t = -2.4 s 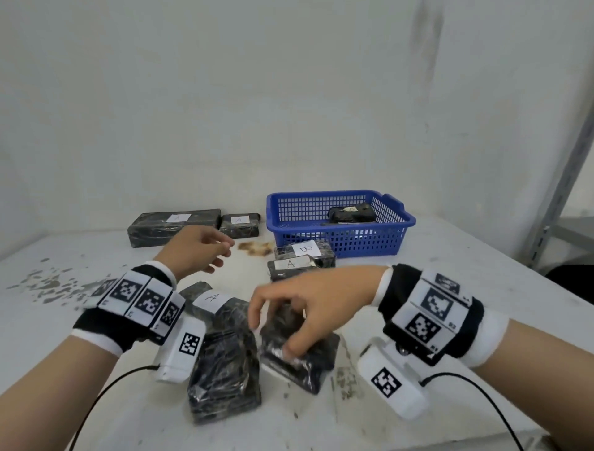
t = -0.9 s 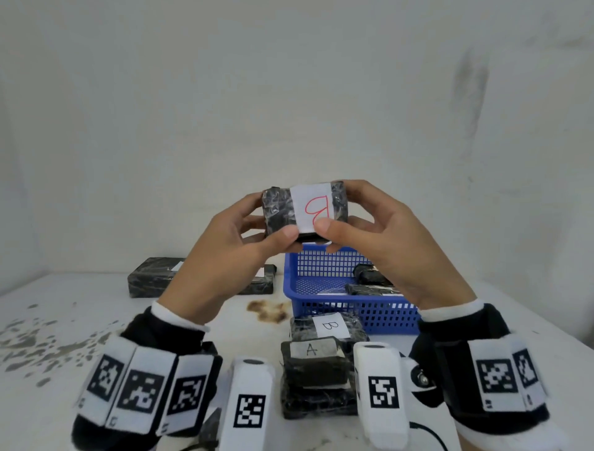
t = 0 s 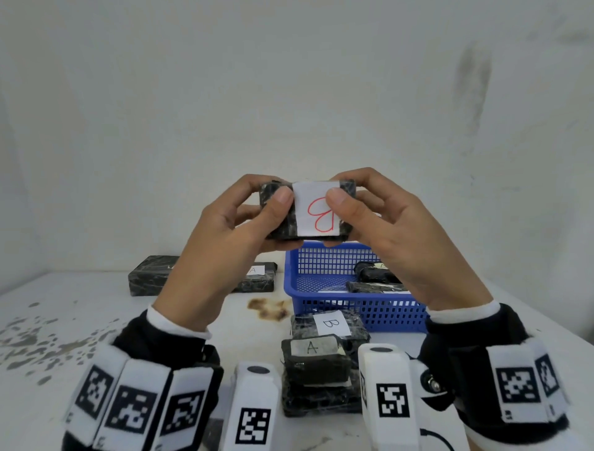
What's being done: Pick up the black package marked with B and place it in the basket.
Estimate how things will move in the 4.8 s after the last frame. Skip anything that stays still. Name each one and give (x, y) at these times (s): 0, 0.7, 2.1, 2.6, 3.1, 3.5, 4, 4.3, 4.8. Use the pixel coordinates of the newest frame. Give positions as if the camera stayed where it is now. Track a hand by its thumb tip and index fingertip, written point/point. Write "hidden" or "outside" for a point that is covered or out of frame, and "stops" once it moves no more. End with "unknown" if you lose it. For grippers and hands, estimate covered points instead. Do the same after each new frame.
black package with red B label: (307, 210) (306, 208) (311, 194) (307, 215) (312, 210) (309, 209) (312, 210) (310, 208) (305, 212)
left hand: (294, 199)/(298, 199) (306, 221)/(303, 194) (306, 198)/(298, 180) (300, 202)/(299, 214) (295, 212)/(293, 192) (304, 216)/(295, 183) (313, 203)/(303, 186) (313, 211)/(301, 185) (291, 196)/(299, 197)
right hand: (332, 201)/(322, 198) (322, 207)/(329, 165) (330, 207)/(320, 178) (324, 203)/(317, 205) (337, 190)/(325, 165) (328, 215)/(322, 171) (331, 203)/(324, 171) (330, 199)/(332, 157) (330, 205)/(323, 191)

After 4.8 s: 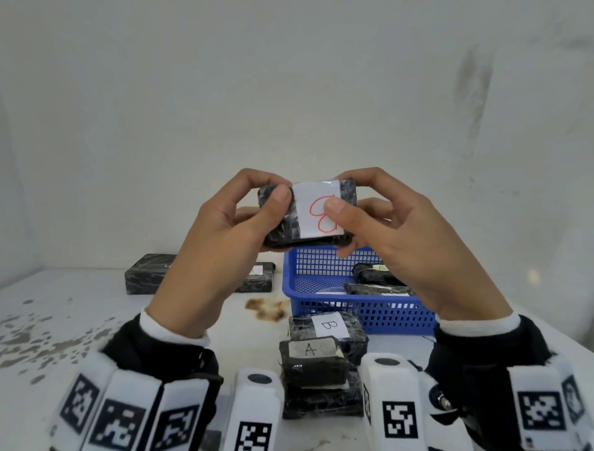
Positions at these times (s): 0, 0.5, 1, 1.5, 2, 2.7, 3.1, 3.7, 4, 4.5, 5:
black package with red B label: (307, 213) (308, 205) (310, 207) (323, 201) (316, 204) (315, 215) (312, 206) (312, 213) (311, 227) (309, 213) (309, 215)
left hand: (293, 196)/(300, 197) (312, 202)/(285, 154) (301, 204)/(307, 199) (322, 207)/(313, 196) (318, 216)/(313, 181) (303, 195)/(316, 186) (289, 191)/(303, 203) (305, 200)/(302, 172) (305, 199)/(302, 186) (298, 194)/(298, 202) (296, 202)/(299, 199)
right hand: (333, 206)/(325, 192) (340, 192)/(330, 161) (323, 216)/(329, 178) (345, 190)/(346, 189) (318, 193)/(315, 180) (311, 215)/(318, 193) (319, 222)/(326, 158) (316, 211)/(318, 166) (329, 205)/(313, 179) (326, 213)/(322, 164) (316, 205)/(309, 179)

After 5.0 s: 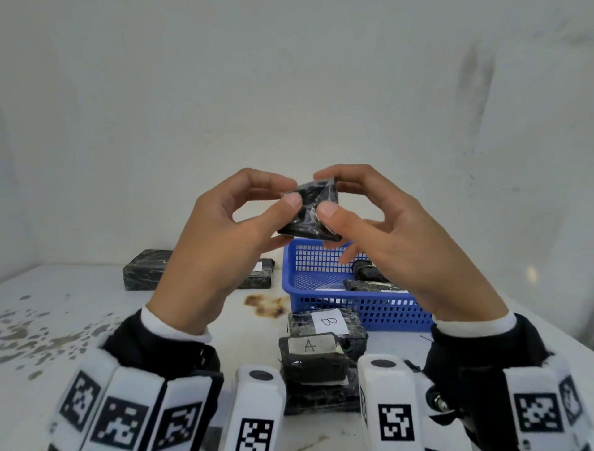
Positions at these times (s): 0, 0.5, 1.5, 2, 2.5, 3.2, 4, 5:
black package with red B label: (311, 210) (314, 213) (331, 217) (317, 206) (317, 213) (316, 219) (333, 249) (332, 282)
left hand: (297, 197)/(300, 194) (303, 207)/(274, 173) (316, 199)/(303, 183) (301, 192)/(298, 181) (288, 191)/(299, 187) (287, 182)/(303, 196) (296, 255)/(284, 247) (294, 268)/(292, 248)
right hand: (318, 200)/(311, 173) (318, 210)/(317, 165) (339, 191)/(348, 186) (332, 199)/(329, 168) (331, 194)/(336, 186) (333, 216)/(333, 193) (337, 252)/(340, 243) (344, 279)/(331, 280)

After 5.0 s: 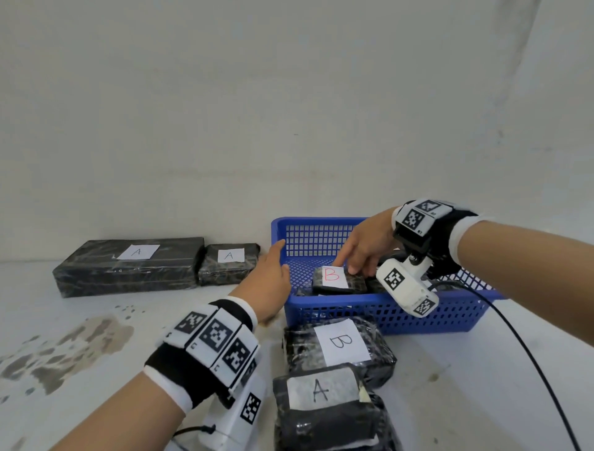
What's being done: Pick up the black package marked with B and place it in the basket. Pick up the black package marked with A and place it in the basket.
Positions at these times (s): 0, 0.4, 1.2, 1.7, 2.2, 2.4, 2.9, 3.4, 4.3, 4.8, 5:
small black package with A labels: (325, 406) (325, 406) (325, 406) (325, 406) (325, 387) (324, 302) (330, 165) (338, 171) hidden (363, 146) (352, 150)
left hand: (287, 261)/(282, 234) (287, 260)/(282, 233) (282, 263)/(265, 237) (252, 252)/(252, 276) (252, 284)/(259, 281) (305, 289)/(304, 250) (294, 164)/(305, 96) (325, 193)/(330, 130) unknown
right hand: (350, 270)/(332, 270) (349, 279)/(330, 272) (341, 263)/(328, 251) (346, 281)/(344, 283) (345, 429)/(322, 360) (344, 352)/(322, 272) (371, 194)/(345, 115) (411, 216)/(363, 114) unknown

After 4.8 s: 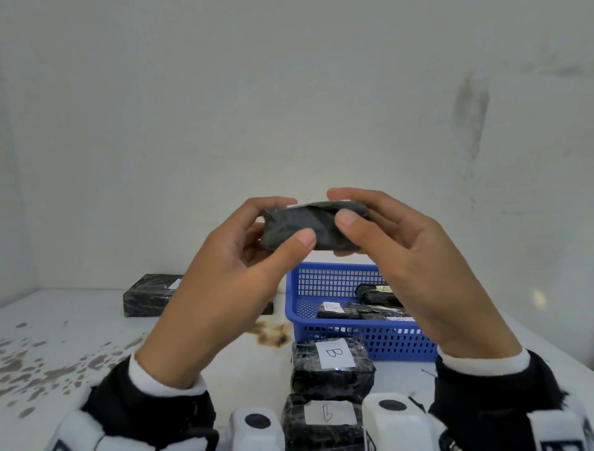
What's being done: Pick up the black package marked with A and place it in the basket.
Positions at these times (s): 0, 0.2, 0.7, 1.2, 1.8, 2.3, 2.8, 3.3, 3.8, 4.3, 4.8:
small black package with A labels: (315, 227) (311, 228) (307, 241) (312, 238) (312, 232) (318, 243) (313, 223) (316, 242) (313, 233) (317, 226) (316, 239)
left hand: (320, 236)/(307, 205) (303, 225)/(309, 205) (302, 223)/(311, 218) (304, 225)/(299, 206) (284, 218)/(305, 209) (311, 234)/(306, 211) (292, 210)/(312, 218) (297, 225)/(320, 227) (293, 220)/(308, 209) (295, 222)/(300, 205) (298, 219)/(300, 222)
right hand: (343, 224)/(325, 201) (346, 223)/(323, 204) (325, 244)/(311, 217) (338, 228)/(317, 202) (342, 225)/(323, 202) (335, 240)/(334, 221) (343, 217)/(326, 200) (339, 227)/(329, 234) (315, 242)/(322, 215) (330, 226)/(325, 208) (334, 230)/(319, 229)

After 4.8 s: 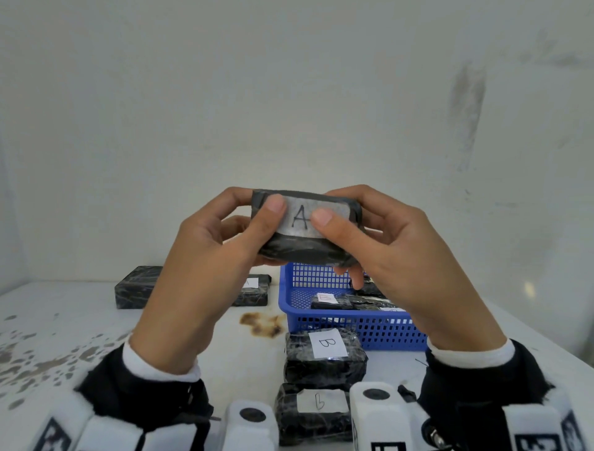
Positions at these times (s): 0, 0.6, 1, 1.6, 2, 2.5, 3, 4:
small black package with A labels: (306, 227) (318, 234) (314, 236) (307, 229) (307, 237) (302, 222) (308, 235) (307, 226)
left hand: (288, 206)/(291, 211) (311, 239)/(298, 214) (311, 234)/(311, 191) (290, 214)/(307, 208) (284, 200)/(307, 214) (288, 221)/(288, 185) (297, 218)/(300, 188) (294, 219)/(303, 204)
right hand: (324, 217)/(310, 217) (318, 218)/(299, 211) (335, 213)/(306, 205) (314, 223)/(307, 210) (319, 225)/(309, 219) (317, 233)/(317, 182) (314, 215)/(305, 183) (319, 226)/(305, 207)

